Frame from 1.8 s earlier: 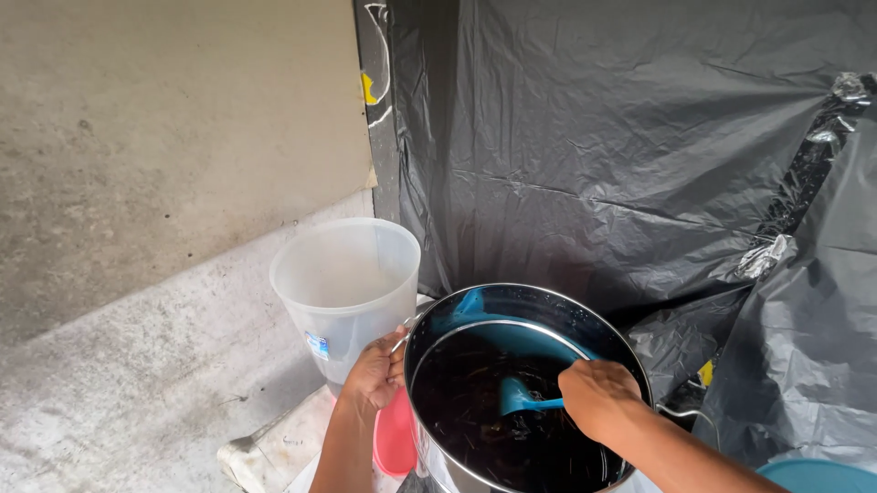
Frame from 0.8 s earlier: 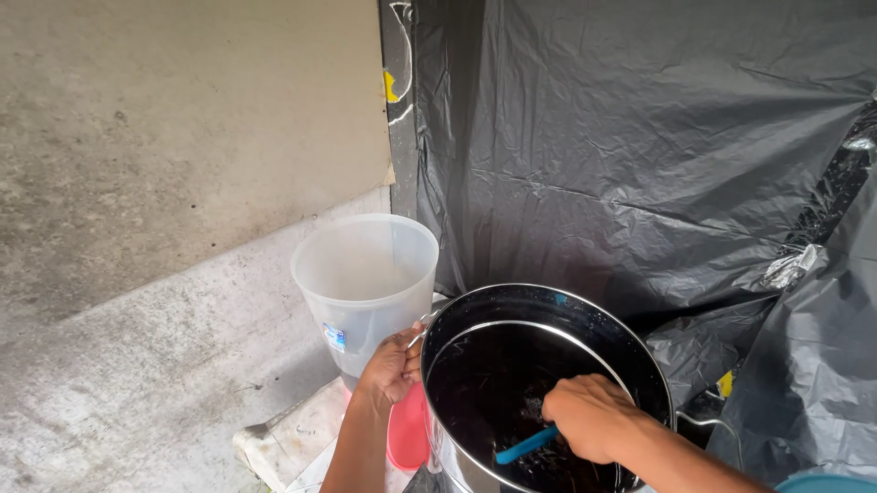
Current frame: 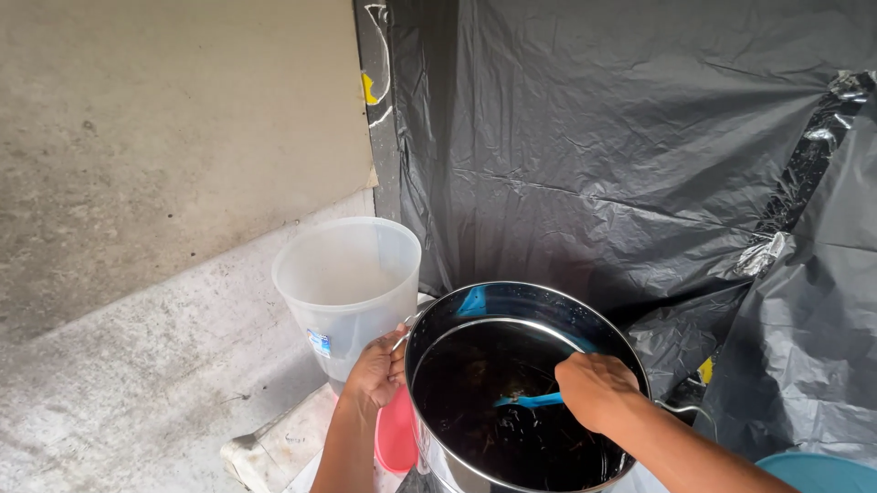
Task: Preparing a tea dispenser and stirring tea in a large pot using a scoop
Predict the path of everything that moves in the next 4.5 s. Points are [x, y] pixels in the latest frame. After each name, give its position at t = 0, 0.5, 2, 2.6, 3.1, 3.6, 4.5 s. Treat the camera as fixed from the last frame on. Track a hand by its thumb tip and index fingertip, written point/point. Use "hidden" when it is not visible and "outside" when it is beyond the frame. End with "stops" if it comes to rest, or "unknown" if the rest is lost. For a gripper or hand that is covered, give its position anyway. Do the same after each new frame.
blue plastic scoop: [534, 401] [567, 438] [538, 402] [554, 458] [509, 442] [520, 404] [552, 458]
right hand: [603, 387]/[584, 403] [612, 418]/[596, 424] [595, 397]/[578, 404] [590, 420]/[582, 434] [555, 425]/[569, 433] [584, 393]/[566, 413] [595, 421]/[586, 429]

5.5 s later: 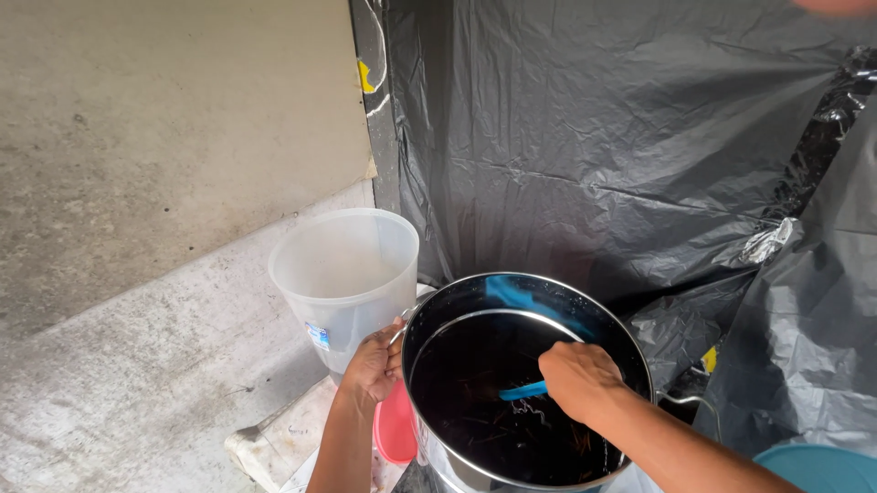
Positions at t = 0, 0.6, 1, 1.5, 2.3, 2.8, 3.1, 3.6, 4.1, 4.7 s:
blue plastic scoop: [522, 392] [552, 418] [538, 427] [510, 398] [555, 423] [516, 428] [499, 403] [530, 385] [549, 418] [513, 405]
right hand: [584, 373]/[571, 393] [593, 390]/[572, 400] [581, 394]/[580, 405] [562, 374]/[560, 396] [591, 394]/[575, 404] [547, 411]/[570, 414] [528, 399]/[551, 398] [594, 374]/[579, 384] [578, 384]/[564, 389] [573, 385]/[562, 399]

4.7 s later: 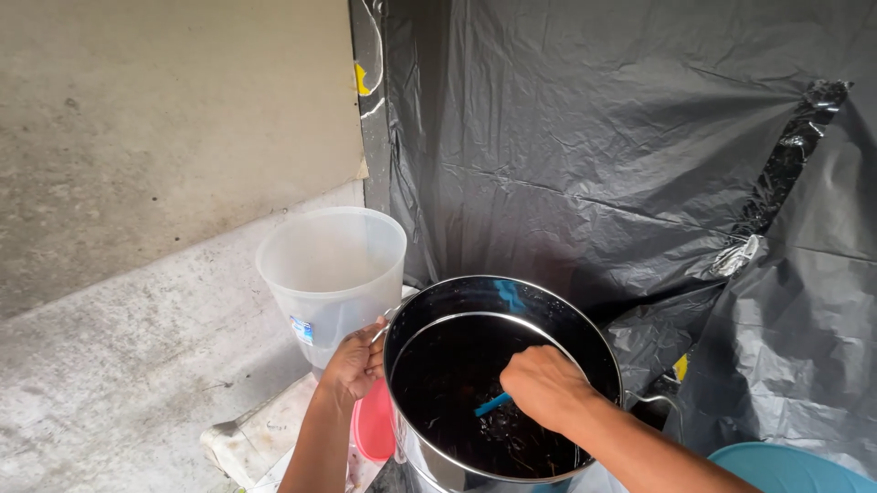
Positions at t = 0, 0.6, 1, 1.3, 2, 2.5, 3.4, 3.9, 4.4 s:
blue plastic scoop: [491, 404] [491, 387] [518, 398] [535, 422] [491, 435] [467, 404] [523, 415] [500, 449] [472, 406]
right hand: [549, 386]/[538, 399] [557, 375]/[542, 393] [557, 381]/[548, 392] [566, 392]/[554, 408] [520, 417]/[543, 413] [506, 395]/[509, 410] [561, 395]/[554, 410] [537, 425]/[552, 423] [502, 404]/[520, 406]

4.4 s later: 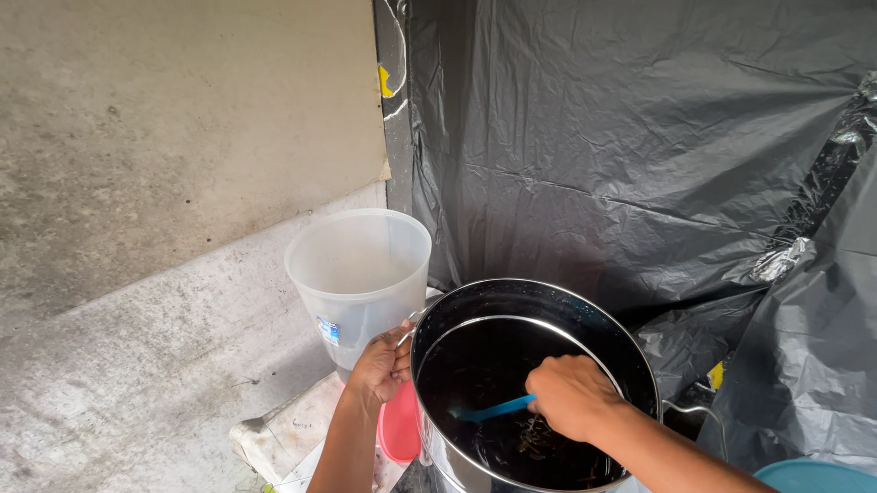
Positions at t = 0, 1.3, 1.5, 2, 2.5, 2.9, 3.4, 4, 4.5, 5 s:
blue plastic scoop: [499, 409] [554, 442] [544, 435] [506, 419] [508, 392] [546, 404] [547, 432] [499, 396] [551, 402] [556, 447]
right hand: [529, 408]/[548, 411] [560, 430]/[576, 411] [570, 422]/[575, 414] [527, 419]/[549, 419] [559, 392]/[564, 394] [590, 372]/[576, 390] [576, 408]/[578, 411] [539, 394]/[568, 398] [599, 385]/[584, 399] [590, 415]/[583, 418]

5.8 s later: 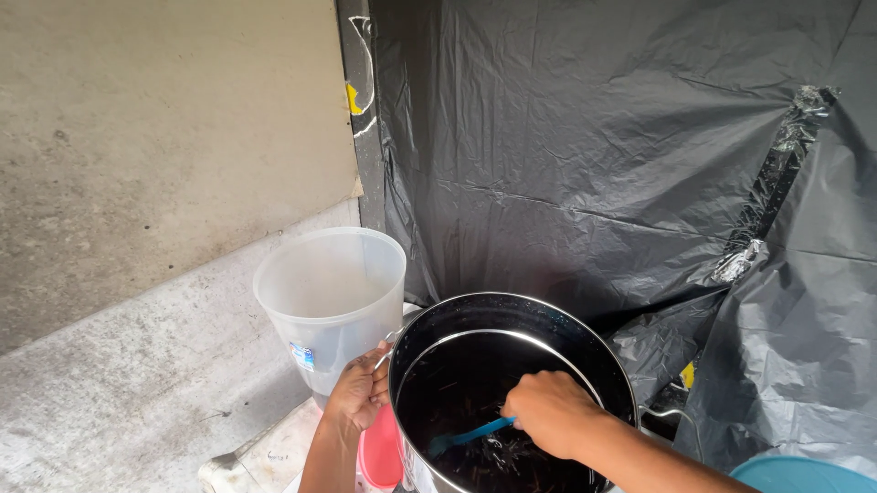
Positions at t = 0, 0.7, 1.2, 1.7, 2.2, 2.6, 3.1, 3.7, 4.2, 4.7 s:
blue plastic scoop: [474, 434] [526, 420] [542, 469] [483, 462] [482, 419] [504, 406] [533, 426] [522, 457] [473, 452] [490, 414]
right hand: [518, 422]/[526, 433] [579, 402]/[566, 415] [576, 439]/[564, 438] [542, 426]/[530, 448] [551, 402]/[524, 418] [577, 398]/[568, 419] [575, 411]/[568, 426] [548, 451]/[567, 445] [539, 438]/[526, 447] [524, 411]/[540, 417]

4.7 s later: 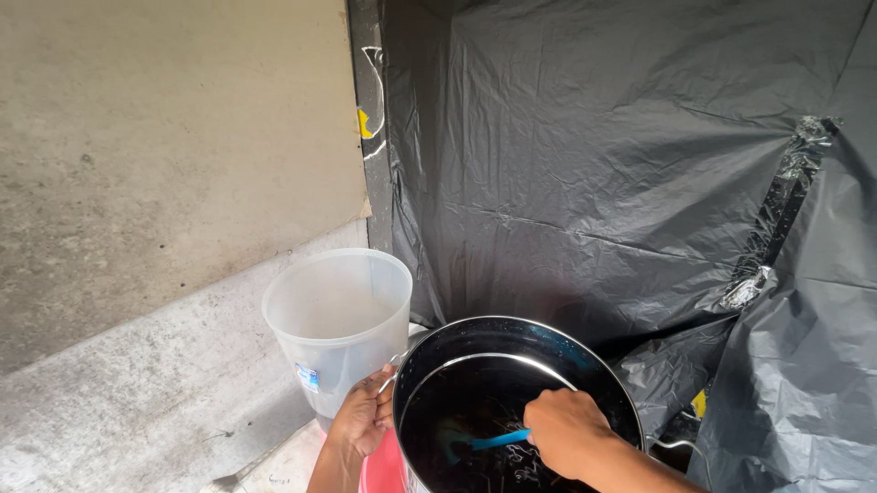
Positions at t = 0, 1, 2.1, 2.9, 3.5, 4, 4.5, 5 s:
blue plastic scoop: [496, 441] [562, 462] [491, 489] [510, 426] [549, 462] [546, 471] [503, 460] [505, 433]
left hand: [391, 363]/[381, 384] [392, 365]/[382, 386] [391, 367]/[386, 374] [389, 367]/[390, 367] [389, 370]/[392, 373] [386, 371]/[391, 373] [385, 378]/[380, 376] [371, 388]/[367, 382]
right hand: [531, 439]/[546, 445] [586, 428]/[583, 442] [540, 460]/[539, 471] [577, 419]/[565, 427] [572, 434]/[571, 437] [563, 432]/[566, 430] [523, 439]/[538, 444] [556, 418]/[546, 424]

